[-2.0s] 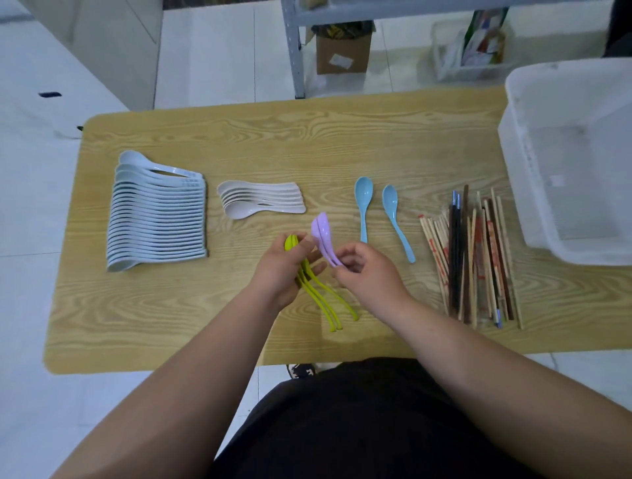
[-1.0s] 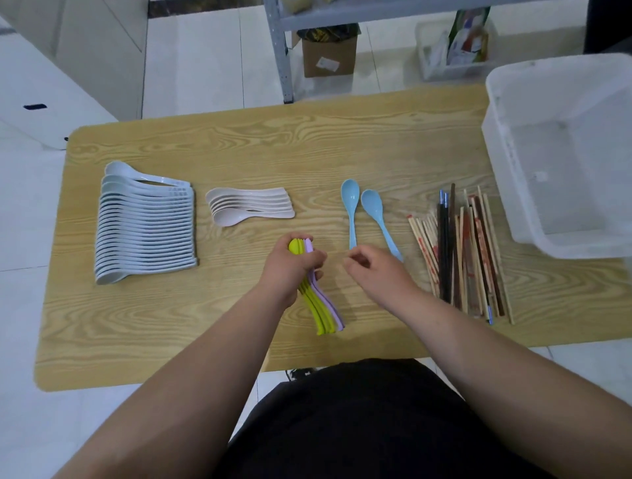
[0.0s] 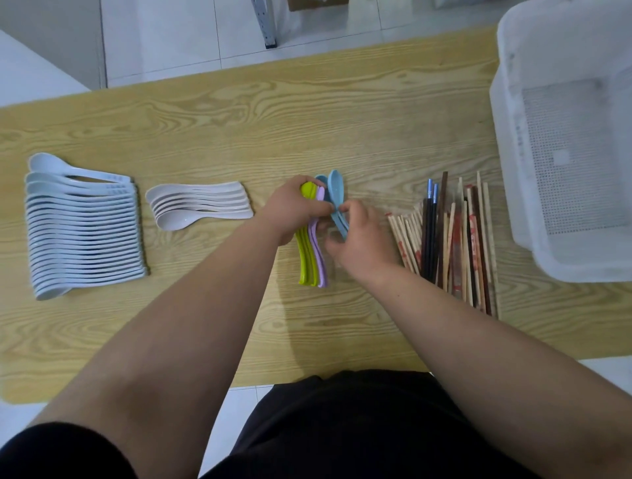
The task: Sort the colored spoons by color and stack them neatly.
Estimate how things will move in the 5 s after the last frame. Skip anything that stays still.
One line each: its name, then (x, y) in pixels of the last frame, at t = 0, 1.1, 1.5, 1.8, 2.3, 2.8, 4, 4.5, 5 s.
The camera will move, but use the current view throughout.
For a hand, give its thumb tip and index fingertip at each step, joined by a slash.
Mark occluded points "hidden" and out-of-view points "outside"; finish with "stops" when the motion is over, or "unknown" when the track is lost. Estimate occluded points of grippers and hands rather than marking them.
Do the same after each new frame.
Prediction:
green spoons: (306, 240) (261, 307) (221, 336) (206, 366) (250, 305) (283, 261) (294, 230) (300, 229) (303, 208)
purple spoons: (315, 240) (272, 304) (238, 336) (221, 364) (257, 309) (284, 268) (296, 243) (301, 239) (305, 219)
blue spoon: (331, 205) (268, 295) (231, 336) (215, 373) (216, 335) (281, 278) (293, 249) (299, 246) (303, 225)
blue spoon: (338, 202) (260, 304) (224, 347) (208, 390) (208, 350) (276, 289) (290, 256) (296, 250) (300, 230)
left hand: (331, 210)/(323, 190) (261, 266)/(256, 242) (228, 292)/(220, 270) (217, 316)/(219, 279) (202, 311)/(212, 295) (268, 279)/(264, 249) (279, 251)/(271, 226) (283, 250)/(271, 222) (282, 232)/(273, 196)
right hand: (327, 233)/(342, 206) (278, 305)/(271, 285) (222, 366)/(241, 339) (212, 406)/(207, 390) (281, 324)/(276, 325) (307, 285)/(306, 258) (311, 252)/(320, 218) (325, 250)/(327, 216) (324, 229)/(334, 202)

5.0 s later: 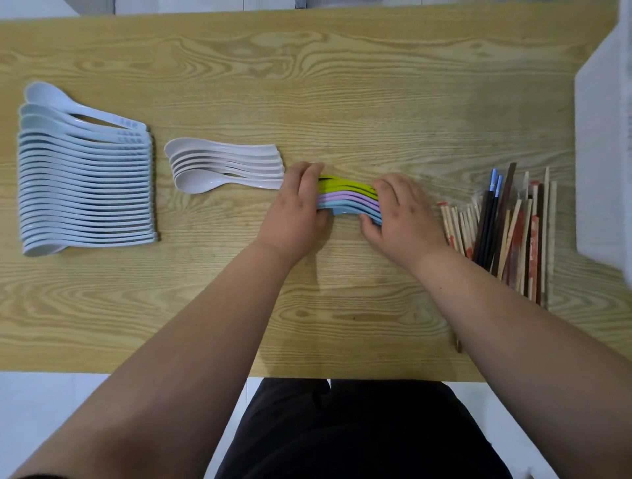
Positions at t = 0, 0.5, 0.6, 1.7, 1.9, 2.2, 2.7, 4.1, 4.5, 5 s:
green spoons: (346, 186) (346, 176) (346, 175) (348, 173) (347, 175) (342, 175) (352, 176) (347, 154) (352, 154) (353, 154)
purple spoons: (346, 198) (346, 189) (346, 189) (348, 193) (347, 192) (341, 189) (352, 191) (347, 167) (352, 166) (353, 168)
blue spoon: (346, 204) (346, 196) (346, 196) (348, 201) (347, 200) (341, 197) (352, 199) (347, 175) (350, 174) (352, 178)
blue spoon: (346, 209) (346, 202) (346, 202) (348, 207) (347, 206) (341, 203) (352, 205) (347, 181) (349, 179) (352, 185)
left hand: (318, 209)/(313, 167) (310, 200)/(317, 175) (312, 198)/(318, 174) (316, 199)/(312, 171) (317, 200)/(310, 174) (318, 200)/(307, 176) (317, 202)/(310, 175) (320, 179)/(314, 145) (321, 167)/(327, 137) (340, 180)/(333, 132)
right hand: (367, 211)/(380, 182) (378, 179)/(369, 172) (381, 179)/(371, 173) (390, 186)/(373, 166) (387, 195)/(374, 173) (357, 212)/(376, 178) (399, 186)/(379, 168) (358, 185)/(379, 149) (359, 181)/(376, 144) (358, 186)/(375, 141)

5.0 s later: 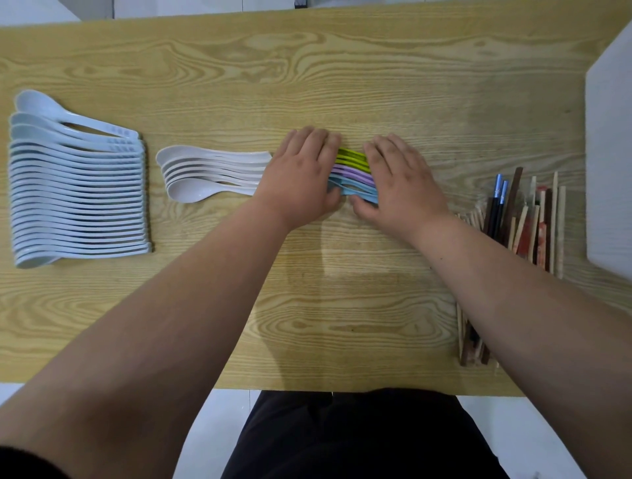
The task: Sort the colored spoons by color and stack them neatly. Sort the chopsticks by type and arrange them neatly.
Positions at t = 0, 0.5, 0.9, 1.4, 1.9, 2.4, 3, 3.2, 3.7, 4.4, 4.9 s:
bunch of wrapped disposable chopsticks: (474, 225) (474, 225) (474, 225) (474, 225) (474, 225) (459, 278) (463, 278) (470, 282) (443, 279) (430, 294) (416, 295)
black chopstick with blue tip: (492, 215) (492, 215) (492, 215) (492, 215) (492, 215) (483, 259) (522, 252) (542, 257) hidden hidden (442, 396)
black chopstick with blue tip: hidden hidden (489, 265) (489, 265) (489, 265) (498, 264) (530, 272) (534, 275) (510, 254) hidden hidden
dark brown chopstick: hidden hidden (498, 263) (498, 263) (498, 263) (498, 263) (509, 266) (515, 266) (478, 255) stops
left hand: (337, 187)/(330, 138) (326, 179)/(327, 136) (305, 315)/(312, 271) (313, 355)/(328, 310) (448, 322)/(432, 278) (491, 281)/(468, 258) (501, 272)/(490, 268) (497, 273)/(501, 279) (475, 275)/(468, 271) (438, 293)/(449, 280) (447, 296)/(442, 287)
right hand: (356, 193)/(373, 146) (356, 191)/(373, 146) (358, 320)/(364, 274) (409, 368)/(410, 326) (509, 315)/(540, 264) (502, 311)/(529, 261) (504, 313)/(524, 268) (506, 310)/(523, 270) (514, 293)/(531, 251) (448, 317)/(449, 298) (474, 302)/(476, 286)

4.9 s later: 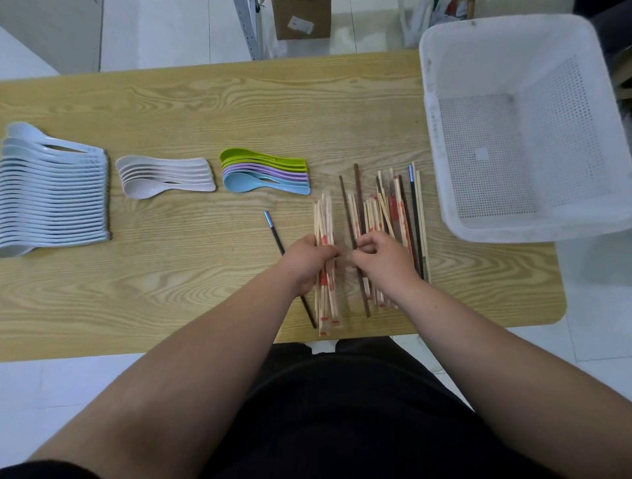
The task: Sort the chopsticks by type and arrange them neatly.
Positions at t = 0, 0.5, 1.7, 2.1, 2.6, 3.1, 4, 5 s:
bunch of wrapped disposable chopsticks: (325, 262) (244, 272) (250, 264) (243, 272) (238, 275) (245, 275) stops
bunch of wrapped disposable chopsticks: (375, 227) (375, 227) (375, 227) (375, 227) (375, 227) (375, 227) (371, 248) (377, 249)
black chopstick with blue tip: (290, 269) (290, 269) (290, 269) (290, 269) (290, 269) (292, 278) (322, 260) (322, 260)
left hand: (337, 252)/(336, 247) (250, 258)/(240, 260) (258, 249)/(246, 250) (249, 255)/(229, 250) (232, 269)/(216, 253) (235, 267)/(227, 245) (363, 258)/(361, 237) (367, 265)/(361, 260)
right hand: (352, 252)/(355, 241) (413, 255)/(404, 231) (364, 251)/(361, 237) (356, 256)/(357, 250) (250, 275)/(259, 265) (302, 258)/(305, 244) (399, 268)/(401, 236) (400, 269)/(409, 235)

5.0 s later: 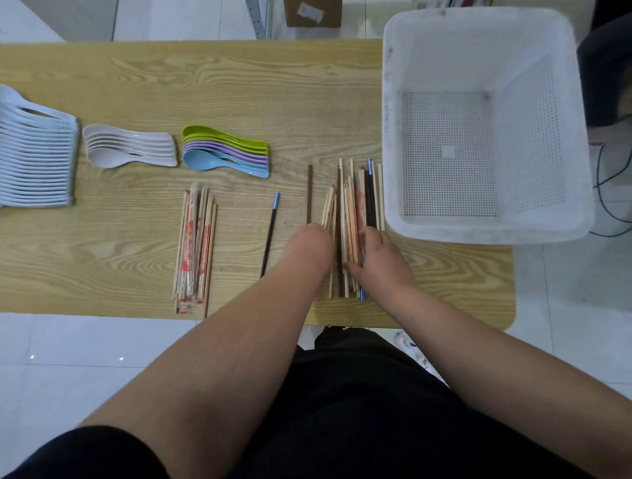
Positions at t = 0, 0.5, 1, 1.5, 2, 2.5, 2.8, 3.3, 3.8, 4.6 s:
bunch of wrapped disposable chopsticks: (325, 237) (319, 236) (314, 234) (309, 240) (316, 239) (315, 240) (307, 237) (302, 237) (297, 236) (304, 235)
left hand: (315, 253)/(313, 249) (311, 247)/(312, 246) (312, 238)/(309, 235) (315, 242)/(315, 241) (323, 241)/(327, 240) (332, 240)/(329, 240) (317, 235)/(322, 230) (327, 232)/(326, 234) (311, 234)/(311, 232) (317, 238)/(315, 232)
right hand: (347, 260)/(361, 227) (353, 252)/(357, 232) (347, 250)/(354, 231) (349, 250)/(353, 233) (354, 235)/(348, 234) (332, 244)/(334, 239) (345, 241)/(345, 241) (315, 244)/(315, 232) (322, 243)/(342, 227) (326, 239)/(343, 230)

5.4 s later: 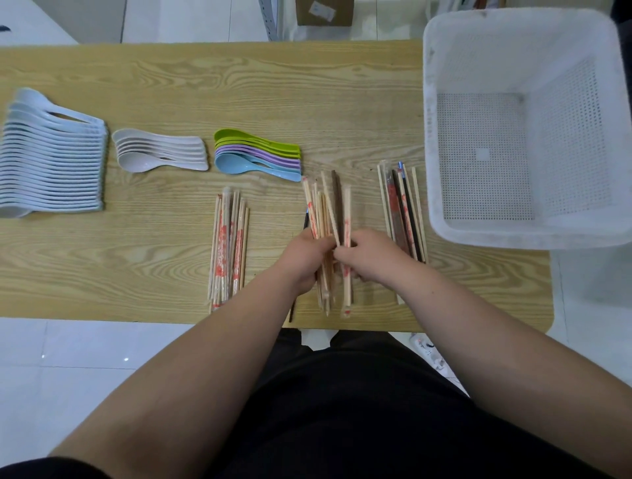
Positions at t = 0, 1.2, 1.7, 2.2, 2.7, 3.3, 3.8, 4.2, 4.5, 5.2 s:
bunch of wrapped disposable chopsticks: (228, 248) (227, 253) (226, 254) (228, 254) (233, 253) (237, 252) (242, 252) stops
bunch of wrapped disposable chopsticks: (321, 245) (254, 250) (249, 253) (250, 254) (254, 254) (257, 253) (262, 251) stops
black chopstick with blue tip: (304, 227) (304, 227) (304, 227) (304, 227) (302, 259) (292, 255) stops
wrapped pair of light chopsticks: (408, 217) (408, 217) (408, 217) (408, 217) (408, 217) (408, 217) (404, 227) (400, 228) (412, 221) (409, 226)
wrapped pair of dark chopsticks: (397, 217) (397, 217) (397, 217) (397, 217) (397, 217) (397, 217) (392, 230) (376, 222) (370, 224) (366, 220)
left hand: (334, 242)/(340, 237) (210, 247)/(205, 233) (225, 259)/(222, 236) (225, 259)/(220, 233) (226, 257)/(221, 231) (263, 245)/(255, 211) (384, 259)/(378, 234) (390, 255)/(373, 245) (357, 259)/(353, 239) (372, 261)/(366, 256)
right hand: (338, 250)/(342, 260) (246, 262)/(251, 264) (247, 254)/(260, 237) (248, 261)/(253, 256) (281, 243)/(285, 238) (378, 252)/(394, 224) (405, 258)/(408, 249) (396, 257)/(401, 247) (413, 251)/(413, 244) (418, 252)/(417, 248)

